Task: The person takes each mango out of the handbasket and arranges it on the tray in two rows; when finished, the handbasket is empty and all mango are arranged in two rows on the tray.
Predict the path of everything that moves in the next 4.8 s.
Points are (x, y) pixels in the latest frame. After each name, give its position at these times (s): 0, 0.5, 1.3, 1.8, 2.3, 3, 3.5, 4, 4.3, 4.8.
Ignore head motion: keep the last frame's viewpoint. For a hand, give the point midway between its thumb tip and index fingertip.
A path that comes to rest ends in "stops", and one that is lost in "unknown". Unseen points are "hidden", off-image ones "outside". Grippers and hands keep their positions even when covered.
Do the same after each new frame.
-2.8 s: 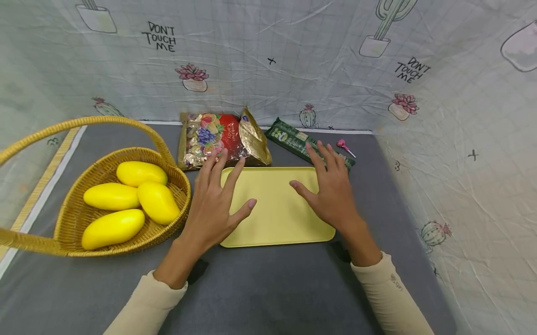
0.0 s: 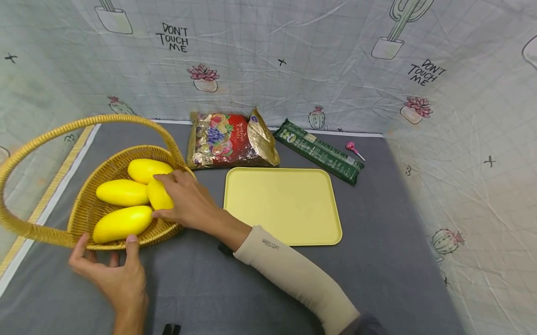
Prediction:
yellow mango: (163, 195) (160, 195) (156, 186) (179, 177) (225, 168) (245, 173) (247, 174) stops
right hand: (151, 196) (151, 196) (147, 186) (169, 176) (216, 166) (237, 170) (241, 170) (225, 167) (194, 175) (152, 183)

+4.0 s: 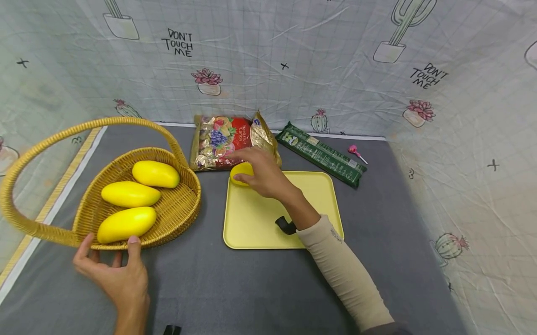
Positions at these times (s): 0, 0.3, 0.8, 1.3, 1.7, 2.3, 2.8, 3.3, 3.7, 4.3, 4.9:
yellow mango: (156, 174) (156, 174) (156, 174) (153, 174) (151, 173) (146, 175) (140, 179) (166, 180) (201, 178) (248, 181) (287, 180)
right hand: (227, 168) (196, 176) (155, 184) (134, 171) (136, 168) (137, 170) (134, 176) (160, 180) (194, 179) (241, 182) (282, 179)

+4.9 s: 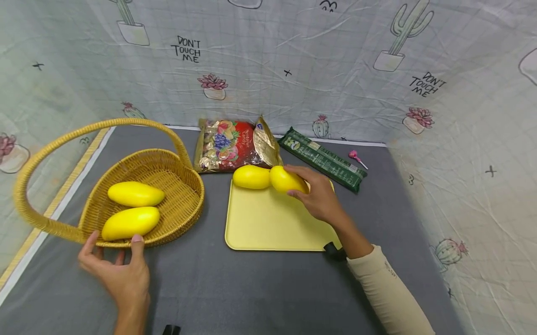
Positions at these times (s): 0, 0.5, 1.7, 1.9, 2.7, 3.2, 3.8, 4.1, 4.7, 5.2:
yellow mango: (289, 181) (305, 183) stops
yellow mango: (131, 223) (131, 223) (131, 223) (131, 223) (131, 223) (130, 223) (130, 223) (133, 216) (153, 202) (183, 198)
right hand: (284, 181) (300, 182) (202, 190) (184, 195) (137, 207) (121, 216) (121, 225) (128, 216) (152, 203) (183, 200)

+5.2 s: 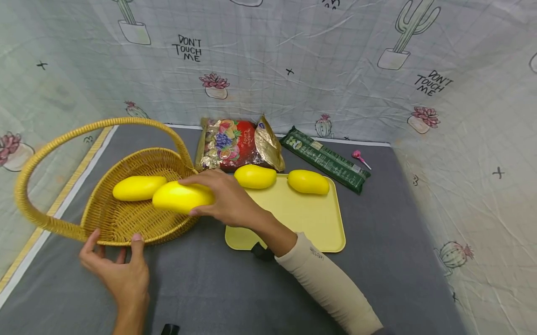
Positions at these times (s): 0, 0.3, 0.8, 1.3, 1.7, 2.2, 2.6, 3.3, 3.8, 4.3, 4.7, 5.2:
yellow mango: (183, 197) (205, 197) (236, 199) (253, 205) stops
right hand: (182, 199) (203, 199) (236, 201) (253, 206) (251, 205) (242, 199) (202, 190) (138, 188) (127, 185) (128, 189) (129, 193) (135, 194)

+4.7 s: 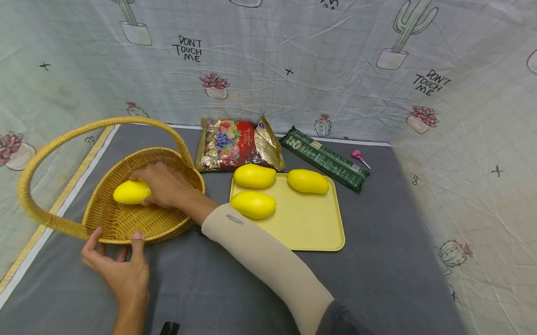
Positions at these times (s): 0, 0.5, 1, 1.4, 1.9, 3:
yellow mango: (138, 192) (140, 191) (161, 197) (194, 197) (238, 199) (307, 205)
right hand: (130, 191) (136, 192) (160, 199) (193, 201) (235, 204) (305, 207)

